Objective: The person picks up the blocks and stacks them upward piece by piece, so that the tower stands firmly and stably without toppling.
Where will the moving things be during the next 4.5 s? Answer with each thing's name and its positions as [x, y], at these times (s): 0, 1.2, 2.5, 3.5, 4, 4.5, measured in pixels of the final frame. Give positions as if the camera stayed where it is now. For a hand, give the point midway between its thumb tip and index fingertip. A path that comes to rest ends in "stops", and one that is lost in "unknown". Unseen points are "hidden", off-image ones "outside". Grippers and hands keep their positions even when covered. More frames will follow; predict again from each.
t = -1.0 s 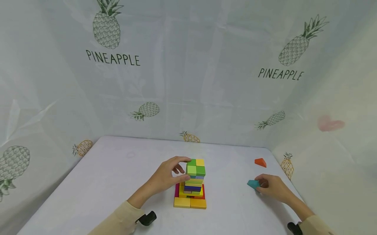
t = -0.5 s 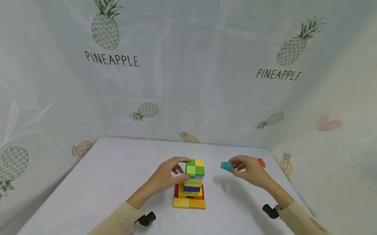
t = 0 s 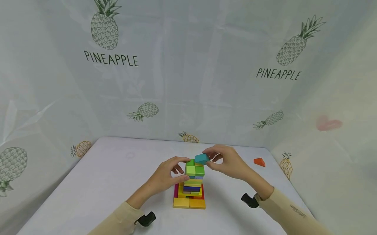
orange triangular block: [259, 162] [259, 162] [259, 162] [257, 163] [254, 163] [233, 155]
right hand: [206, 162] [197, 162] [254, 159] [262, 165] [259, 166] [238, 158]

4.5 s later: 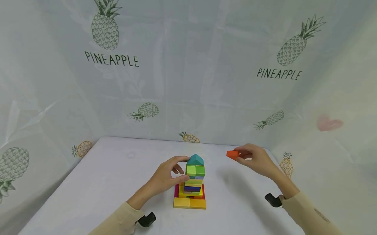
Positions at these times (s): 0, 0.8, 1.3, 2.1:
orange triangular block: [233, 155] [199, 168] [196, 168] [195, 168]
right hand: [239, 158] [204, 171] [202, 172] [200, 170]

